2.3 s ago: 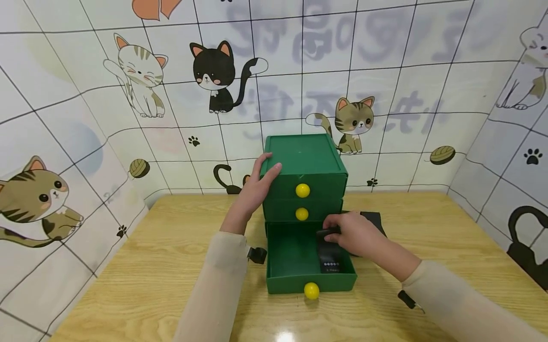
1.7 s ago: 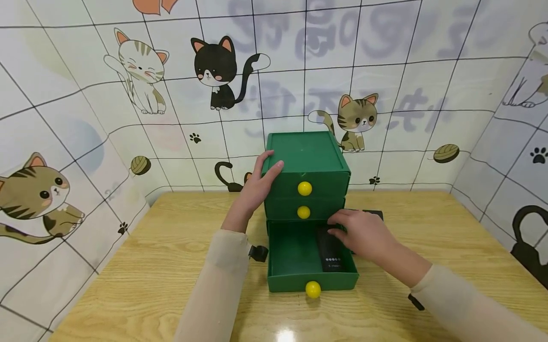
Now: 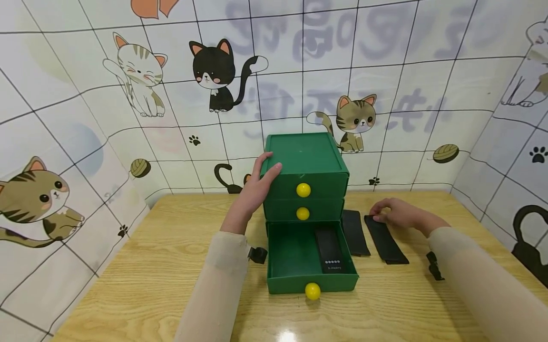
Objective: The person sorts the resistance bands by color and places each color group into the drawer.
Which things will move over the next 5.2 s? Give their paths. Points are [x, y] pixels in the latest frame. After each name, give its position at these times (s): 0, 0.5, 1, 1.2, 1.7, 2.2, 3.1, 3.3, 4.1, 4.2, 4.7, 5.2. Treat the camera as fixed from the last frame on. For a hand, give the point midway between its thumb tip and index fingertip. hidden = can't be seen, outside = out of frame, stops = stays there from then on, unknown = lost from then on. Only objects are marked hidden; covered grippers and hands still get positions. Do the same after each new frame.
black resistance band: [385, 239] [388, 239] [391, 229] [388, 214] [360, 231] [318, 272] [308, 254] stops
right hand: [376, 217] [381, 217] [390, 204] [393, 200] [368, 209] [315, 233] [311, 237] [310, 237] [311, 237] [311, 236] [329, 228] [356, 208]

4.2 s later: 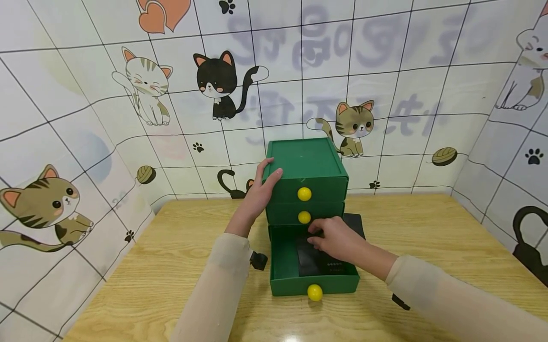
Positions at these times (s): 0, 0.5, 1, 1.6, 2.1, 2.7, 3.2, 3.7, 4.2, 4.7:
black resistance band: [355, 226] [355, 226] [355, 226] [355, 226] [355, 226] [358, 236] [358, 237] [364, 211] [371, 212] [348, 226]
right hand: [313, 239] [329, 230] [356, 211] [356, 205] [358, 212] [356, 218] [359, 219] [370, 192] [375, 185] [354, 201]

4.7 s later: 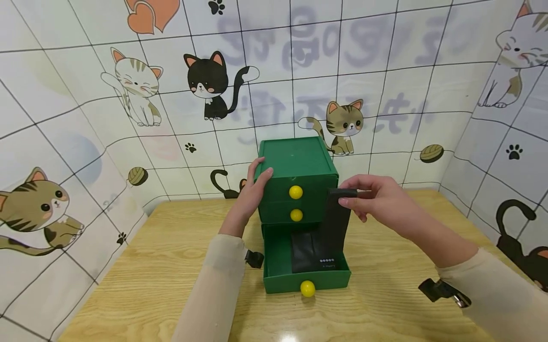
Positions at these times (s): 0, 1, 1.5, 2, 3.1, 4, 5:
black resistance band: [336, 221] [284, 262] [281, 260] [282, 257] stops
right hand: [343, 198] [283, 236] [282, 233] [285, 232] [286, 233] [284, 238] [285, 241]

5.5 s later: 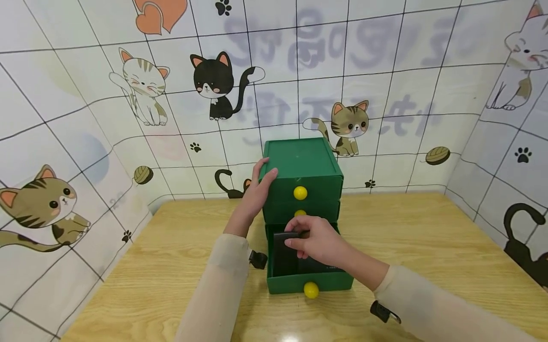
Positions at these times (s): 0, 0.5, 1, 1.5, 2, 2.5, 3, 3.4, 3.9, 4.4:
green drawer with yellow knob: [309, 264] [309, 264] [309, 264] [309, 264] [309, 264] [309, 264] [309, 264] [309, 264] [307, 262] [302, 244]
right hand: [289, 240] [285, 242] [285, 241] [288, 235] [289, 242] [288, 242] [292, 239] [298, 259] [310, 294] [303, 267]

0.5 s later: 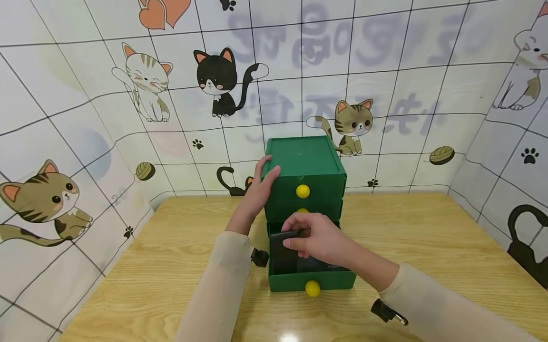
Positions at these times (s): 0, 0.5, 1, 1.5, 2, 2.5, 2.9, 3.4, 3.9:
green drawer with yellow knob: [311, 262] [311, 262] [311, 262] [311, 262] [311, 262] [311, 262] [311, 262] [310, 261] [304, 243]
right hand: [287, 240] [288, 240] [290, 234] [291, 240] [291, 241] [294, 238] [300, 258] [312, 293] [305, 266]

